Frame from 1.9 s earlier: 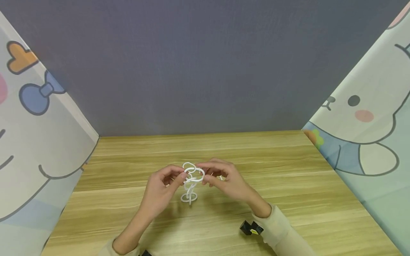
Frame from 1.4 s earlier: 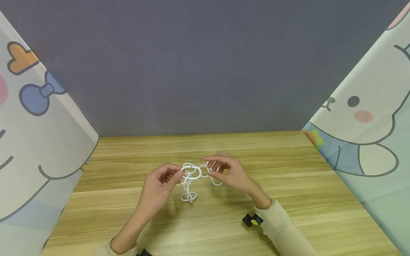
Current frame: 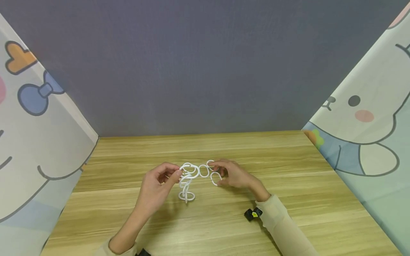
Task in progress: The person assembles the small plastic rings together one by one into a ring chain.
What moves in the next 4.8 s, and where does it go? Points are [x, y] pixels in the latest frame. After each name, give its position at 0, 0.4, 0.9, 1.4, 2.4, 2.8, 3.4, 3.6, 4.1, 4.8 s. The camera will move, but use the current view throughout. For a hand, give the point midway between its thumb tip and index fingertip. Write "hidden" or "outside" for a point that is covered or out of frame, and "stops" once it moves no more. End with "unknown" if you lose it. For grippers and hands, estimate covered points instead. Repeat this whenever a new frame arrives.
white plastic ring chain: [187, 183] [187, 184] [188, 184] [188, 185] [190, 186] [195, 188] [196, 189] [194, 187] [192, 182] [192, 188]
white plastic ring: [216, 178] [216, 178] [216, 179] [216, 177] [213, 167] [208, 167] [204, 173] stops
left hand: [179, 174] [180, 175] [180, 175] [180, 175] [183, 177] [187, 181] [190, 182] [185, 179] [179, 173] [185, 182]
right hand: [212, 177] [213, 179] [213, 180] [211, 179] [210, 169] [207, 169] [203, 174] [205, 178] [208, 176] [210, 175]

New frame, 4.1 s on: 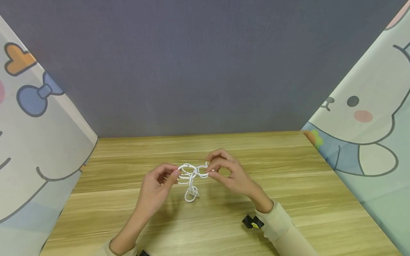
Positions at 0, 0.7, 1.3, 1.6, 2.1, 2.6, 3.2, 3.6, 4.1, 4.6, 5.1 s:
white plastic ring chain: [191, 183] [192, 189] [197, 189] [193, 188] stops
white plastic ring: [203, 173] [202, 175] [199, 174] [195, 175] stops
white plastic ring: [210, 165] [210, 165] [210, 165] [210, 165] [210, 165] [210, 165] [212, 167] [216, 174] [217, 174] [218, 174] [216, 164]
left hand: [178, 174] [184, 183] stops
right hand: [207, 176] [209, 175] [206, 175] [203, 176] [209, 163] [211, 164] [213, 174] [215, 182] [219, 182] [220, 180] [219, 171]

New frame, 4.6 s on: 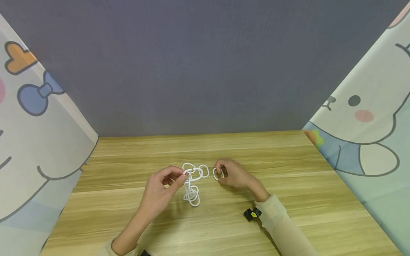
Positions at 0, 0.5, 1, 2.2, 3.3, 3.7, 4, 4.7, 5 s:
white plastic ring: [218, 174] [216, 163] [216, 161] [204, 173] [203, 173] [203, 176] [207, 176] [204, 175] [201, 175]
right hand: [220, 180] [219, 171] [220, 170] [208, 182] [207, 178] [211, 177] [215, 180] [213, 178] [211, 180]

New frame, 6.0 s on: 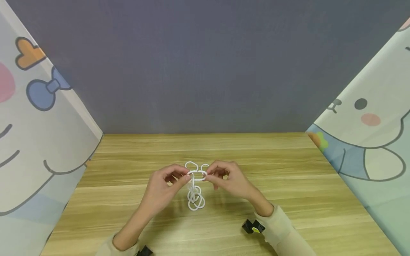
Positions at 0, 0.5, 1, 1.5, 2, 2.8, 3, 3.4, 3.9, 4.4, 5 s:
white plastic ring chain: [195, 191] [196, 192] [195, 196] [192, 198] stops
white plastic ring: [197, 176] [196, 176] [196, 186] hidden hidden hidden hidden hidden hidden hidden hidden
white plastic ring: [206, 169] [206, 169] [206, 169] [206, 169] [206, 173] [205, 172] [202, 173] [197, 179] [192, 187] stops
left hand: [189, 178] [189, 178] [188, 189] [179, 197] [179, 199] [180, 201] [180, 201] [180, 200] [180, 201] [177, 197] [177, 195]
right hand: [205, 182] [208, 172] [206, 172] [205, 172] [204, 172] [205, 171] [203, 172] [196, 179] [191, 188] [194, 194] [197, 190]

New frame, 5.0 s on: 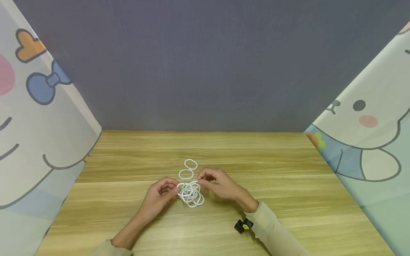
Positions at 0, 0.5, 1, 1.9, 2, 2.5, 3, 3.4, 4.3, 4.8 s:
white plastic ring: [192, 184] [191, 185] [188, 186] [184, 186] stops
white plastic ring: [186, 174] [186, 174] [186, 174] [186, 174] [186, 174] [195, 177] [208, 179] [208, 178] [209, 176] [205, 173]
right hand: [197, 187] [197, 190] [194, 189] [195, 179] [194, 178] [196, 180] [206, 171] [205, 176] [205, 176] [202, 171]

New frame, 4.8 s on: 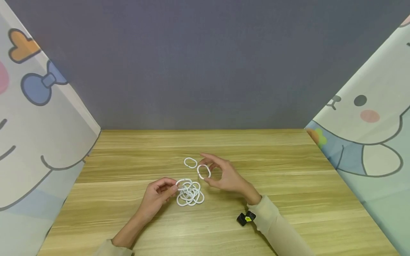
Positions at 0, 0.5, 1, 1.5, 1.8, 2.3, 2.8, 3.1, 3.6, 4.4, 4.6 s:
white plastic ring: [204, 171] [196, 178] [193, 184] [192, 183] [191, 183] [190, 181] [188, 183] [186, 186] stops
right hand: [201, 170] [192, 178] [190, 188] [194, 187] [195, 186] [196, 185] [194, 187] [192, 190] [196, 179] [192, 168] [188, 168]

